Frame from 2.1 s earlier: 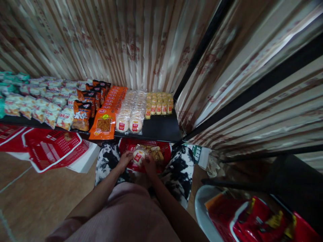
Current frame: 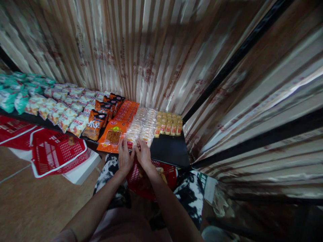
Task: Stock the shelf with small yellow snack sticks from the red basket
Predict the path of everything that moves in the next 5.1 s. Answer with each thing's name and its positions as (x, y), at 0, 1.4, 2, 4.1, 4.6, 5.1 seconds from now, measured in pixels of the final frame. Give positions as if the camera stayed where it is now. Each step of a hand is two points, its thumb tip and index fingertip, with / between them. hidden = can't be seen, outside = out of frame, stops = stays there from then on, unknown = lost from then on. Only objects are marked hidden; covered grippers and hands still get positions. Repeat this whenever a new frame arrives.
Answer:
left hand: (134, 148)/(127, 138) (135, 145)/(130, 136) (134, 151)/(133, 141) (141, 178)/(146, 176) (141, 179)/(145, 177) (138, 174)/(138, 168)
right hand: (136, 146)/(135, 141) (144, 143)/(149, 135) (144, 144)/(152, 135) unknown

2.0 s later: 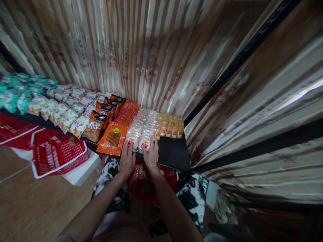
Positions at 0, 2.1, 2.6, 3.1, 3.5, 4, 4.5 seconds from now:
small yellow snack stick: hidden hidden hidden (138, 173) (141, 172) (147, 173) (152, 170)
left hand: (134, 154)/(132, 143) (141, 181)/(145, 179) (140, 182)/(144, 179) (137, 177)/(138, 171) (136, 176)/(138, 171) (143, 179)/(144, 173) (148, 177)/(149, 170)

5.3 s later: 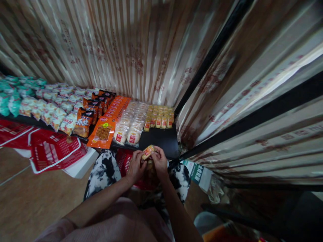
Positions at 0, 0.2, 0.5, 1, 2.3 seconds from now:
small yellow snack stick: (147, 152) (150, 151) (153, 148) (156, 142) (154, 126)
left hand: (144, 161)/(145, 154) (145, 161)/(147, 154) (147, 158)/(150, 153) (151, 152)/(155, 147) (152, 139)/(154, 133)
right hand: (152, 152)/(154, 148) (153, 150)/(158, 144) (152, 151)/(155, 146) (157, 146)/(158, 140) (156, 129)/(156, 128)

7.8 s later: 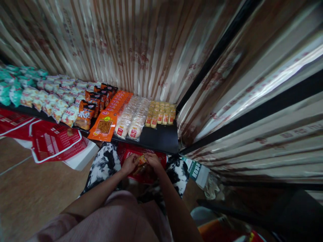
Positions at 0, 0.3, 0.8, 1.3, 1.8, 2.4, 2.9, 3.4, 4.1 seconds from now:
small yellow snack stick: (142, 161) (144, 160) (148, 152) (157, 139) (161, 132) (163, 125) (160, 123) stops
left hand: (138, 160)/(139, 158) (141, 162)/(143, 158) (146, 154)/(146, 150) (154, 143)/(154, 139) (157, 139)/(161, 135) (158, 137)/(159, 129) (156, 138)/(158, 130) stops

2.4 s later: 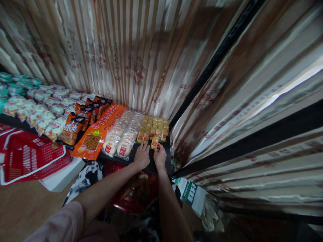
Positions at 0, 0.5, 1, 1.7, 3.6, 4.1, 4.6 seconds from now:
left hand: (148, 156)/(150, 146) (146, 156)/(149, 147) (146, 156)/(149, 147) (145, 156)/(149, 149) (128, 188)/(128, 190) unknown

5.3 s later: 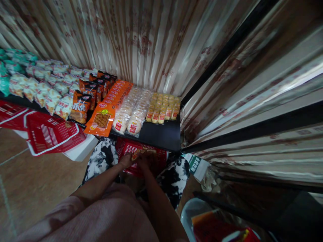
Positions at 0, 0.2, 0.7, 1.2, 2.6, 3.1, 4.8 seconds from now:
small yellow snack stick: (136, 156) (136, 156) (135, 157) (136, 156) (151, 152) (159, 144) (172, 122)
left hand: (137, 160)/(133, 157) (136, 160)/(133, 157) (132, 161)/(132, 157) (132, 161)/(133, 156) (146, 159)/(148, 152) (150, 151)/(155, 145) (163, 133)/(166, 125)
right hand: (139, 160)/(136, 155) (138, 160)/(135, 155) (137, 159)/(137, 151) (138, 158)/(138, 150) (152, 155)/(153, 149) (157, 148)/(161, 142) (170, 125)/(177, 120)

